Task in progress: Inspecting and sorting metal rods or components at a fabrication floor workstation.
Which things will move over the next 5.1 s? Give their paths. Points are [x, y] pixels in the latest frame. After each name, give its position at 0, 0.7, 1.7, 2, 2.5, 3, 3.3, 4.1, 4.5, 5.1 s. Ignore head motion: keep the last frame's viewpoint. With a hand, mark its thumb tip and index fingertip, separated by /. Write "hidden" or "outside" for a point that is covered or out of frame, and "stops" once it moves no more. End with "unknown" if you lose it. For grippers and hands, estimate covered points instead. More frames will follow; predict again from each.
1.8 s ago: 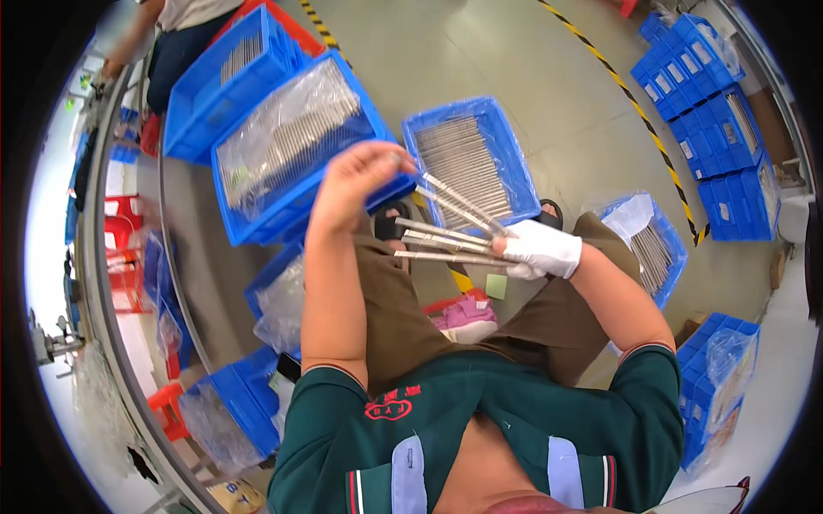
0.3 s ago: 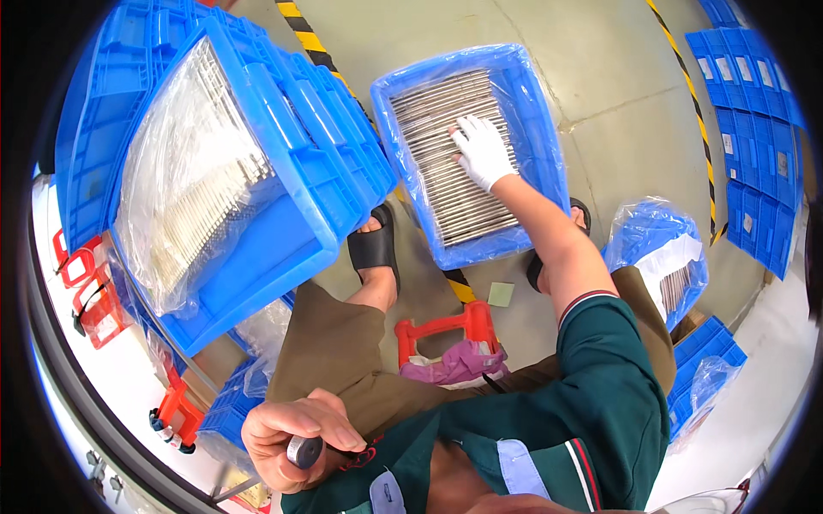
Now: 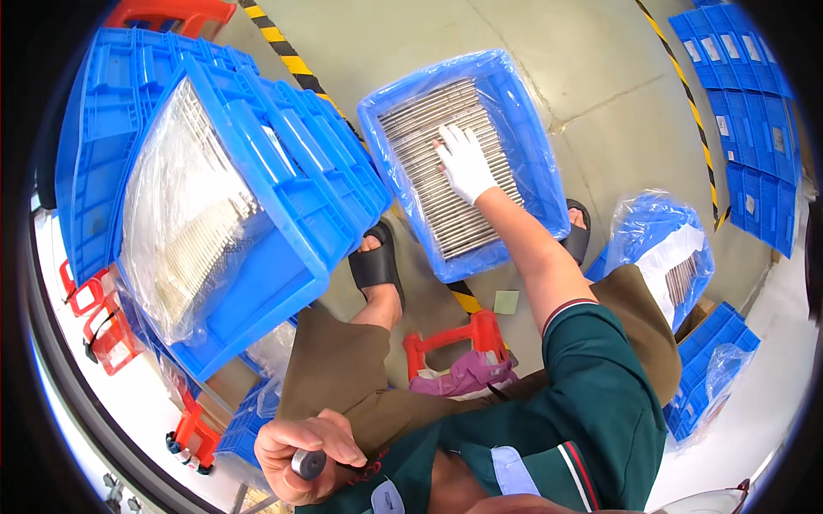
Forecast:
small round metal ring gauge: [309, 463] [302, 460] [312, 469] [324, 446] [382, 331] [383, 267] [388, 262] [443, 287] [482, 310] [407, 385]
bunch of steel rods: hidden hidden hidden hidden hidden hidden [661, 261] [664, 288] [714, 324] [499, 375]
left hand: [293, 481]/[311, 442] [279, 472]/[301, 439] [293, 480]/[315, 445] [288, 461]/[324, 423] [361, 336]/[392, 304] [366, 263]/[389, 244] [372, 260]/[389, 242] [435, 281]/[455, 267] [465, 312]/[489, 292] [438, 395]/[477, 359]
right hand: [442, 165]/[440, 141] [445, 132]/[450, 126] [445, 124]/[445, 124] [484, 143]/[484, 139] [687, 289]/[692, 278] [667, 270]/[666, 266] [666, 271]/[666, 268] [654, 305]/[643, 308] [707, 351]/[688, 338] [532, 395]/[513, 389]

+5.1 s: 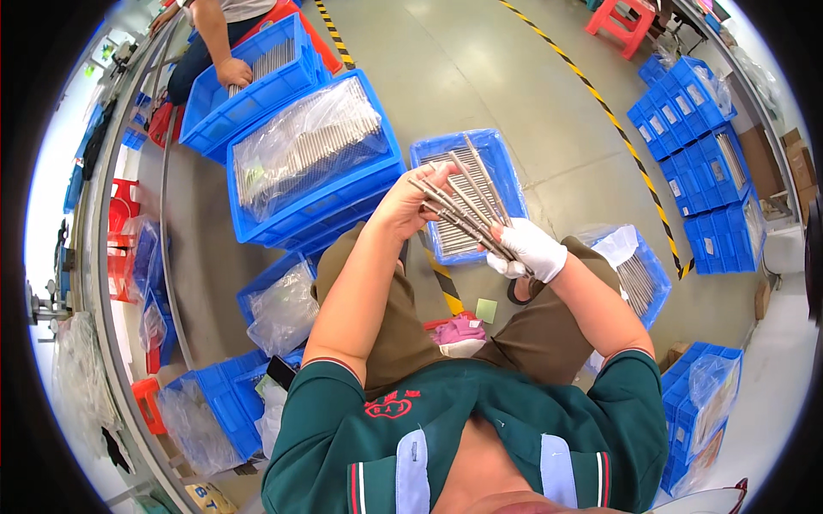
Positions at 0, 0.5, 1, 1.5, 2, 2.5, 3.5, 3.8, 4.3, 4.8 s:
small round metal ring gauge: [431, 175] [423, 180] [416, 186] [416, 180] [416, 174] [416, 169] [401, 194] [408, 189] [417, 193] [419, 188]
bunch of steel rods: [473, 208] [460, 223] [492, 186] [530, 158] [551, 165] [489, 168] [474, 208] [476, 200] [478, 196] [473, 201]
left hand: [445, 167]/[462, 171] [436, 170]/[442, 175] [430, 175]/[427, 170] [477, 209]/[479, 185] [461, 168]/[480, 172] [403, 151]/[423, 162] [399, 176]/[411, 195] [402, 173]/[420, 182] [410, 192]/[418, 183] [420, 186]/[427, 186]
right hand: [493, 221]/[483, 245] [487, 239]/[473, 264] [483, 212]/[481, 221] [510, 169]/[504, 172] [494, 171]/[494, 168] [489, 194]/[493, 199] [497, 242]/[497, 233] [491, 239]/[495, 237] stops

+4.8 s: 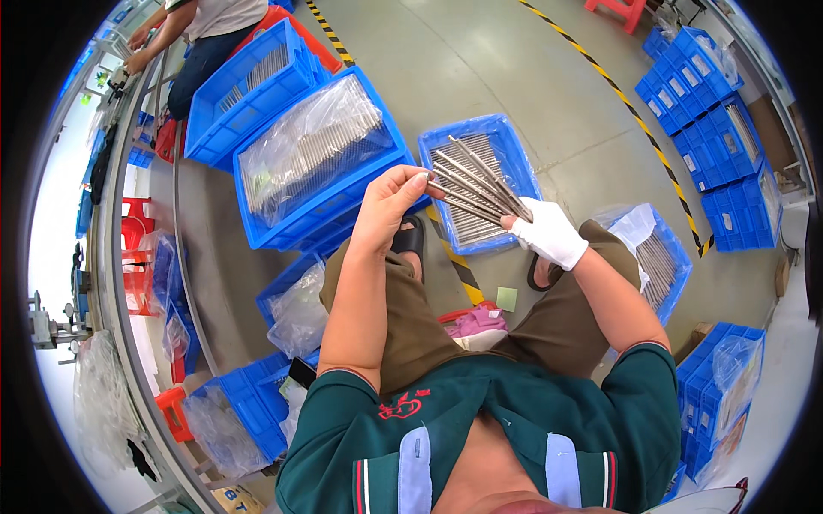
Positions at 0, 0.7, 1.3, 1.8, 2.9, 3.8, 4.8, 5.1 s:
small round metal ring gauge: [424, 179] [410, 176] [420, 190] [413, 184] [408, 186] [409, 184] [415, 194] [398, 189]
bunch of steel rods: [482, 188] [476, 191] [467, 200] [468, 204] [464, 218] [462, 233] [466, 248] [464, 253]
left hand: [425, 177]/[433, 176] [411, 176]/[415, 173] [417, 189]/[421, 183] [413, 185]/[417, 178] [410, 188]/[415, 181] [408, 185]/[415, 179] [414, 196]/[424, 189] [397, 191]/[409, 183]
right hand: [504, 220]/[511, 223] [499, 219]/[505, 224] [491, 223]/[502, 235] [494, 228]/[503, 227] [493, 241]/[502, 238] [492, 247]/[505, 258] [489, 254]/[500, 268] [489, 263]/[497, 271]

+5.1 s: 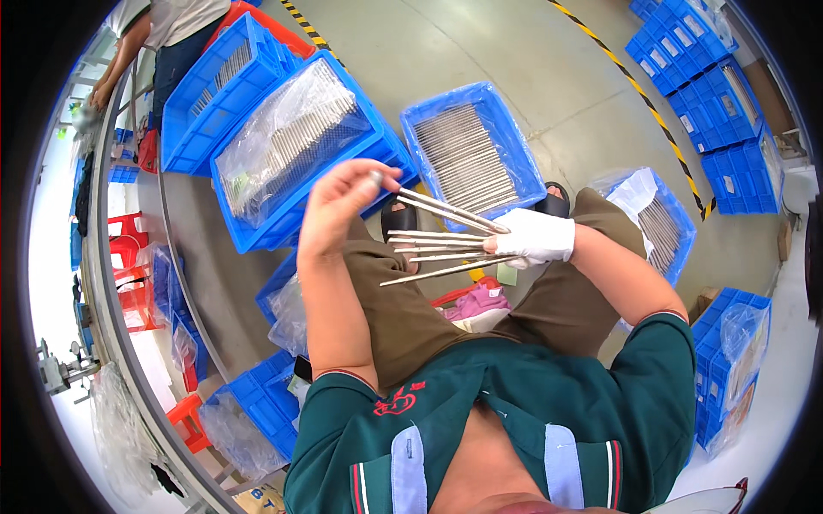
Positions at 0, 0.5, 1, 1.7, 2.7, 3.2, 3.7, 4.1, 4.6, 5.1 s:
small round metal ring gauge: [375, 179] [435, 180] [376, 181] [370, 178] [369, 182] [362, 191] [359, 192] [362, 192] [378, 189] [421, 165]
bunch of steel rods: [455, 238] [463, 224] [486, 154] [461, 153] hidden hidden hidden hidden hidden hidden
left hand: [375, 181]/[388, 170] [426, 174]/[442, 173] [370, 180]/[383, 169] [355, 172]/[379, 180] [353, 173]/[377, 188] [346, 187]/[370, 193] [340, 183]/[368, 196] [343, 190]/[372, 192] [357, 175]/[386, 185] [407, 153]/[430, 160]
right hand: [482, 247]/[492, 253] [489, 257]/[494, 239] [511, 156]/[512, 152] [475, 171]/[469, 152] [453, 137]/[447, 133] [443, 131]/[442, 131] [484, 120]/[491, 120] [494, 129]/[498, 133] [519, 118]/[520, 114] [669, 264]/[673, 259]

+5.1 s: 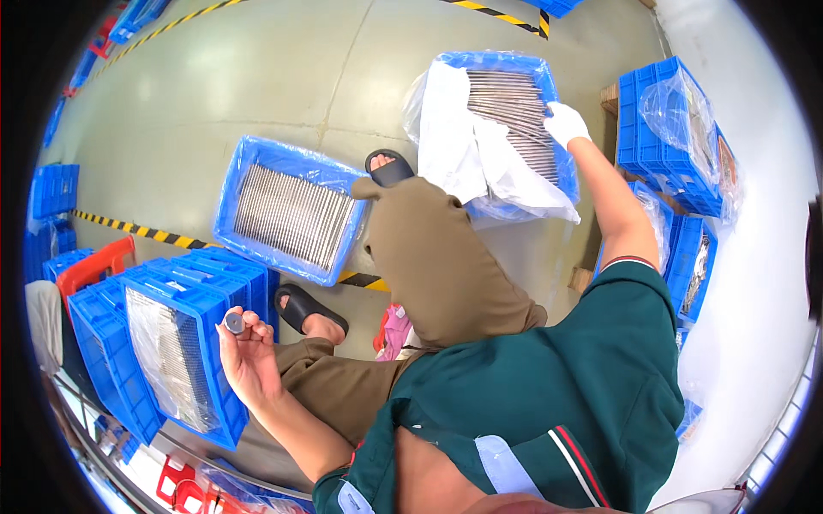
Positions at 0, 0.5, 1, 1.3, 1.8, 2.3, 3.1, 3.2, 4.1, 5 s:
small round metal ring gauge: [234, 323] [240, 300] [243, 295] [245, 297] [242, 297] [236, 310] [224, 321] [216, 333] [213, 355] [218, 359]
bunch of steel rods: hidden hidden [498, 119] [500, 124] [550, 129] [497, 130] [258, 180] [228, 212] [232, 277] [253, 298]
left hand: [218, 329]/[236, 309] [226, 301]/[242, 291] [230, 296]/[245, 288] [232, 295]/[246, 289] [227, 296]/[242, 287] [220, 314]/[235, 300] [214, 325]/[226, 314] [209, 337]/[220, 325] [206, 362]/[217, 341] [216, 365]/[216, 346]
right hand: [544, 115]/[545, 105] [518, 128]/[516, 113] [511, 124]/[511, 128] [517, 129]/[517, 129] [563, 130]/[561, 131] [556, 150]/[555, 148] [300, 203]/[323, 201] [272, 229]/[288, 225] [271, 271]/[270, 254] [286, 291]/[301, 281]

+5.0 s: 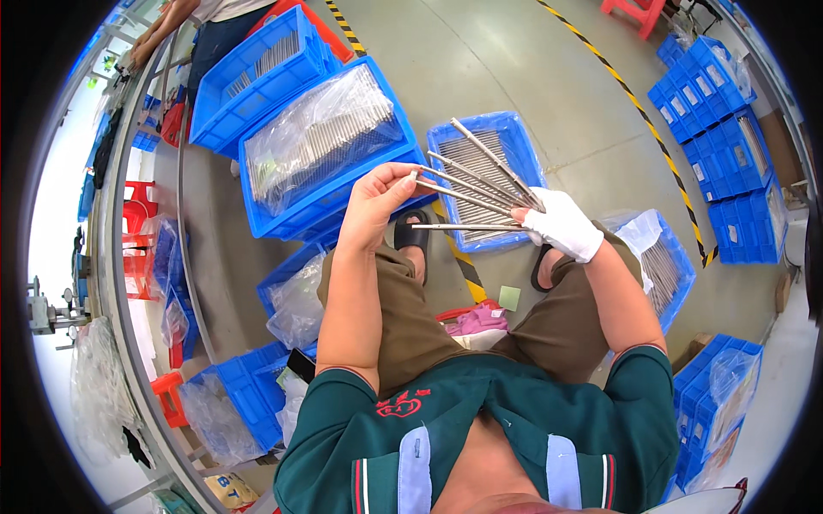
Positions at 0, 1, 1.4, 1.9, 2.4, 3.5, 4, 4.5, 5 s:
small round metal ring gauge: [414, 176] [407, 184] [407, 185] [398, 184] [423, 193] [397, 176] [425, 202] [414, 177] [428, 200]
bunch of steel rods: [486, 188] [476, 200] [474, 201] [476, 206] [470, 216] [466, 240] [465, 248] [466, 237] [500, 179]
left hand: [412, 176]/[421, 170] [409, 184]/[416, 175] [408, 186]/[415, 177] [406, 185]/[413, 179] [423, 193]/[431, 186] [395, 178]/[408, 171] [424, 205]/[435, 194] [396, 175]/[423, 172] [420, 201]/[433, 193]
right hand: [515, 211]/[522, 219] [506, 218]/[513, 225] [505, 220]/[512, 225] [504, 223]/[514, 232] [497, 229]/[511, 239] [494, 244]/[502, 269] [491, 257]/[500, 274] [499, 261]/[509, 246] [522, 182]/[526, 180]

